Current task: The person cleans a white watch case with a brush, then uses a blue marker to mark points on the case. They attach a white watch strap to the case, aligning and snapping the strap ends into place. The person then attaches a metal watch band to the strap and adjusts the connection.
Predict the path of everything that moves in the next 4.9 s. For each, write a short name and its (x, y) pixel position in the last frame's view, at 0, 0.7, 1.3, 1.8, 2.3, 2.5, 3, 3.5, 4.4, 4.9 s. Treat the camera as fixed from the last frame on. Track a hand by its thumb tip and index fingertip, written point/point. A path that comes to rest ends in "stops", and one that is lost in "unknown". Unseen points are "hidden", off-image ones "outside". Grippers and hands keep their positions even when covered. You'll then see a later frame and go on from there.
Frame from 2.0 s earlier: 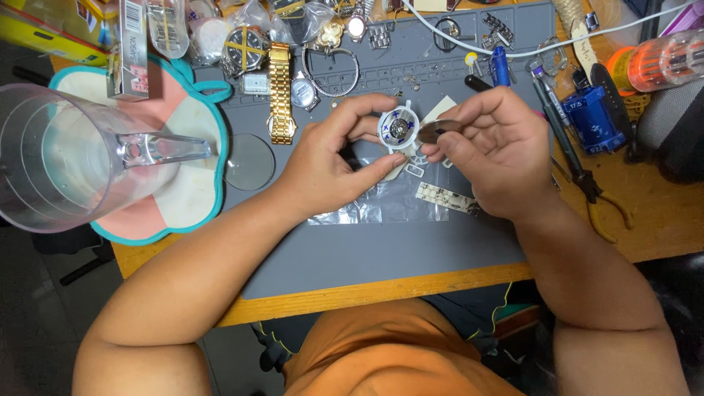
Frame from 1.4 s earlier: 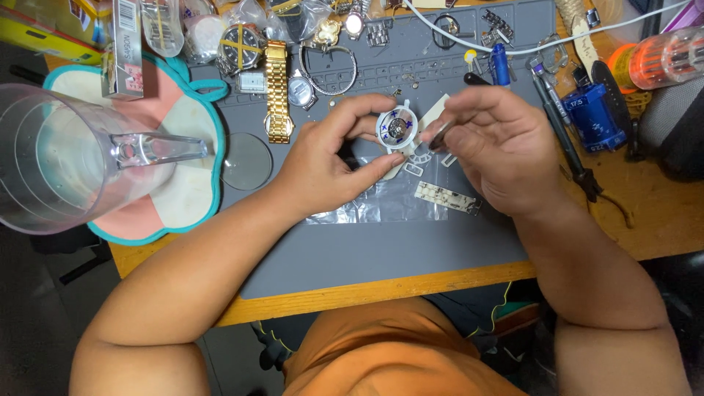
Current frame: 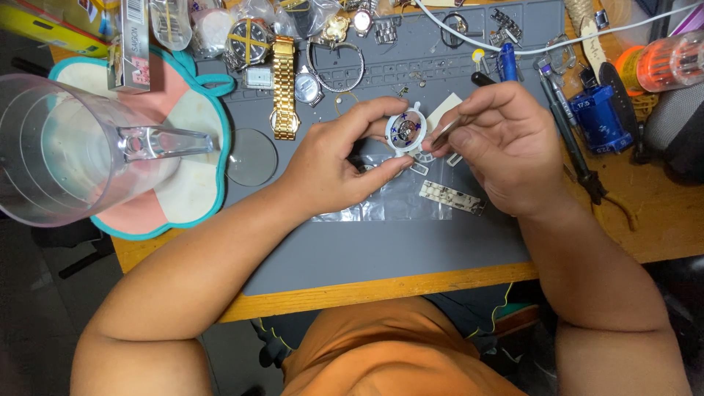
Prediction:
pale blue-white watch case: (406, 130) (411, 137) (409, 146) (380, 95) (389, 105) (392, 108) (399, 117) (399, 123) (406, 131) (404, 136)
round metal case back: (445, 131) (440, 138) (424, 144) (443, 182) stops
white plastic spacer ring: (422, 156) (422, 156) (422, 156) (422, 156) (422, 156) (422, 156) (428, 127) (402, 121) (404, 131) (401, 135)
left hand: (406, 164)/(401, 106) (403, 166)/(406, 111) (412, 174)/(413, 122) (383, 126)/(366, 66) (389, 137)/(378, 75) (391, 139)/(383, 80) (401, 152)/(393, 95) (403, 156)/(393, 103) (402, 159)/(407, 108) (397, 149)/(408, 123)
right hand: (454, 134)/(463, 112) (445, 140)/(458, 122) (436, 146)/(439, 124) (450, 176)/(442, 181) (438, 141)/(416, 122) (435, 145)/(415, 138) (433, 135)/(438, 120) (405, 150)/(419, 125) (419, 138)/(427, 97) (416, 145)/(417, 127)

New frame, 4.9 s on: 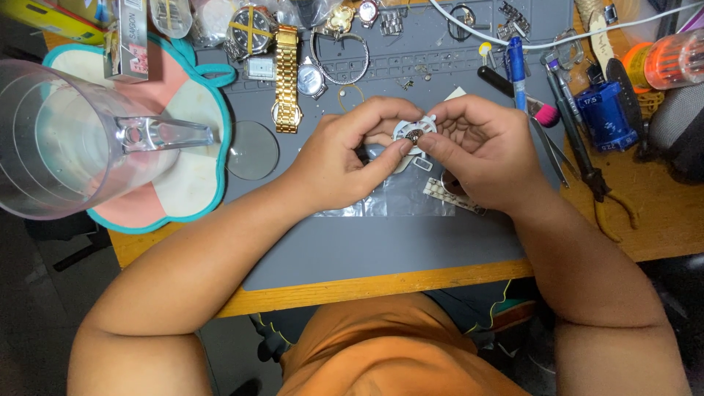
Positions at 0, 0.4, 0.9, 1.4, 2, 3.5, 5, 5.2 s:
pale blue-white watch case: (412, 132) (407, 124) (404, 116) (407, 117) (411, 116) (412, 139) (421, 133) (422, 135)
round metal case back: (450, 181) (450, 181) (456, 184) (441, 171) (432, 129) (421, 141) stops
white plastic spacer ring: (411, 131) (408, 124) (405, 116) (406, 117) (411, 116) hidden hidden hidden
left hand: (406, 145)/(419, 118) (402, 134)/(409, 108) (398, 129)/(402, 104) (401, 131)/(406, 101) (404, 150)/(405, 85) (415, 170)/(417, 110) (409, 160)/(423, 120) (410, 155)/(425, 123)
right hand: (424, 142)/(425, 123) (450, 143)/(444, 130) (459, 194)/(455, 184) (453, 167)/(453, 159) (439, 130)/(435, 112) (435, 132)/(427, 115) (434, 137)/(448, 121) (435, 139)/(432, 125)

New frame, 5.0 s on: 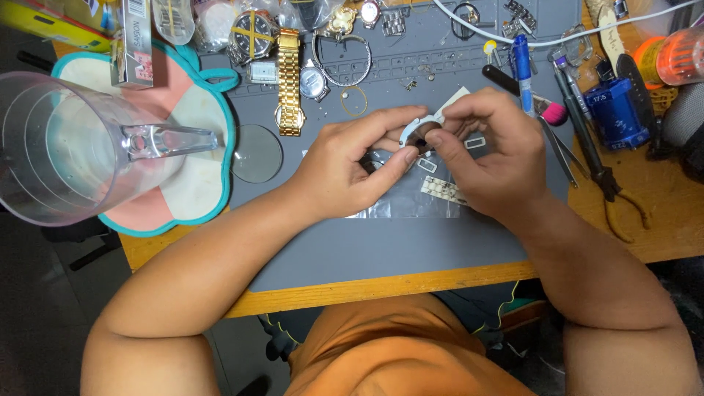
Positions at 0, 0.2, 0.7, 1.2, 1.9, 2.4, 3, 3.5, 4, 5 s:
pale blue-white watch case: (420, 128) (422, 130) (418, 155) (421, 166) (424, 139) (424, 149) (424, 153) (422, 140) (423, 149) (420, 147)
round metal case back: (424, 134) (423, 136) hidden hidden hidden hidden hidden (422, 148) (422, 155) (406, 127)
left hand: (408, 155)/(422, 115) (409, 150)/(424, 118) (411, 159)/(421, 145) (410, 168)/(421, 150) (408, 145)/(417, 126) (412, 155)/(423, 136) (409, 157)/(415, 143) (413, 153)/(422, 146) (410, 155)/(419, 152) (414, 142)/(430, 128)
right hand: (434, 132)/(448, 115) (435, 133)/(432, 119) (431, 162)/(431, 143) (440, 166)/(432, 149) (448, 141)/(450, 127) (427, 155)/(433, 135) (431, 159)/(430, 142) (429, 144)/(431, 143) (425, 149)/(428, 159) (434, 145)/(437, 143)

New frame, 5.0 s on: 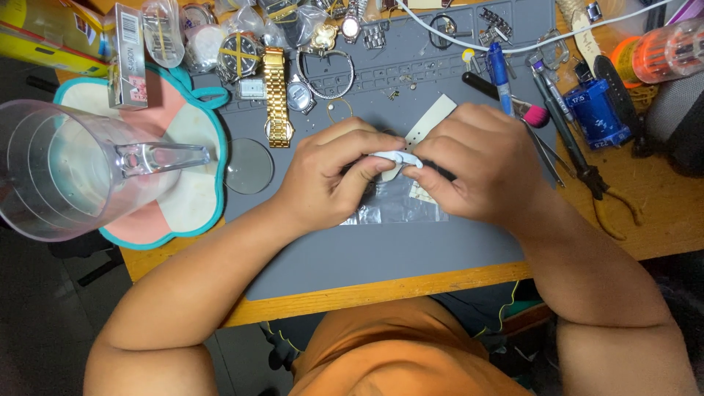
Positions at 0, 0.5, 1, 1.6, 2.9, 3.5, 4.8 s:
pale blue-white watch case: (397, 158) (369, 120) (357, 111) (362, 126) (377, 126) (366, 114) (373, 122)
round metal case back: (384, 140) (375, 126) (362, 115) hidden hidden hidden hidden
long white watch strap with holes: (427, 124) (427, 124) (427, 124) (427, 124) (407, 134) (412, 142) (419, 150)
blue marker pen: (500, 79) (500, 79) (500, 79) (479, 57) (448, 80) (439, 89) (439, 89)
left hand: (390, 155)/(405, 141) (362, 124)/(365, 118) (359, 118)/(353, 106) (364, 135)/(358, 121) (374, 150)/(382, 95) (363, 121)/(362, 79) (364, 132)/(375, 101)
right hand: (411, 156)/(415, 154) (457, 117)/(454, 120) (441, 139)/(411, 139) (426, 126)/(450, 89) (450, 117)/(433, 96) (448, 141)/(439, 109) (407, 161)/(410, 136)

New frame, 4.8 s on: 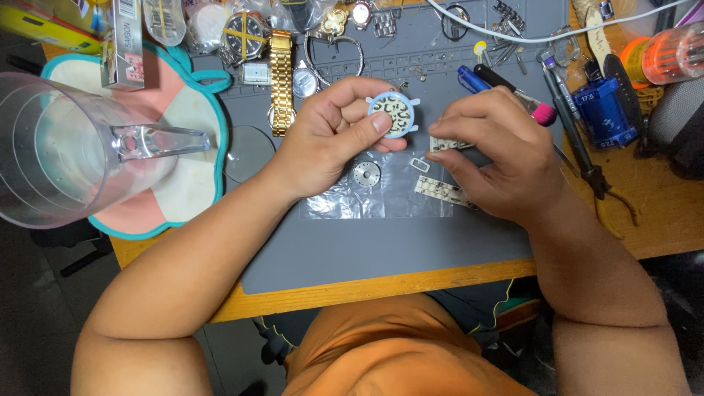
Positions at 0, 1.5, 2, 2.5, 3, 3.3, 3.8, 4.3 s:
pale blue-white watch case: (392, 114) (400, 138) (401, 140) (402, 140) (403, 141) (403, 143) (400, 145) (397, 146)
long white watch strap with holes: (450, 143) (438, 143) (439, 143) (441, 143) (441, 143) (440, 145) (433, 148) (428, 148)
left hand: (383, 124)/(394, 92) (392, 142)/(408, 126) (393, 144)/(408, 127) (395, 145)/(411, 128) (397, 146)/(412, 129) (395, 146)/(413, 126) (394, 153)/(415, 129) (391, 153)/(412, 130)
right hand: (428, 155)/(432, 129) (426, 159)/(430, 141) (428, 152)/(432, 139) (427, 151)/(434, 140) (429, 150)/(435, 140) (427, 153)/(434, 142) (427, 156)/(431, 146) (424, 153)/(427, 146)

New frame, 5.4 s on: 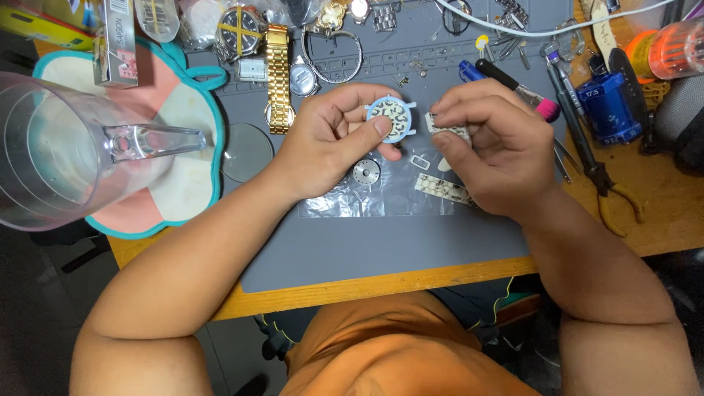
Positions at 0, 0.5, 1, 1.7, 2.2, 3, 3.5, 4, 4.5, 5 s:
pale blue-white watch case: (389, 119) (390, 122) (389, 122) (394, 130) stops
long white watch strap with holes: (450, 132) (463, 137) (442, 134) (429, 134) (427, 136) (429, 130) (428, 131) (429, 135) stops
left hand: (387, 124)/(401, 104) (387, 127)/(403, 106) (384, 127)/(400, 105) (388, 135)/(408, 112) (390, 136)/(409, 110) (390, 133)/(402, 100) (389, 133)/(401, 100) (386, 136)/(404, 104) stops
right hand: (438, 131)/(439, 119) (440, 140)/(449, 124) (420, 146)/(438, 127) (420, 144)/(432, 129) (419, 148)/(434, 135) (415, 145)/(435, 136) (416, 148)/(435, 136) (420, 150)/(435, 142) stops

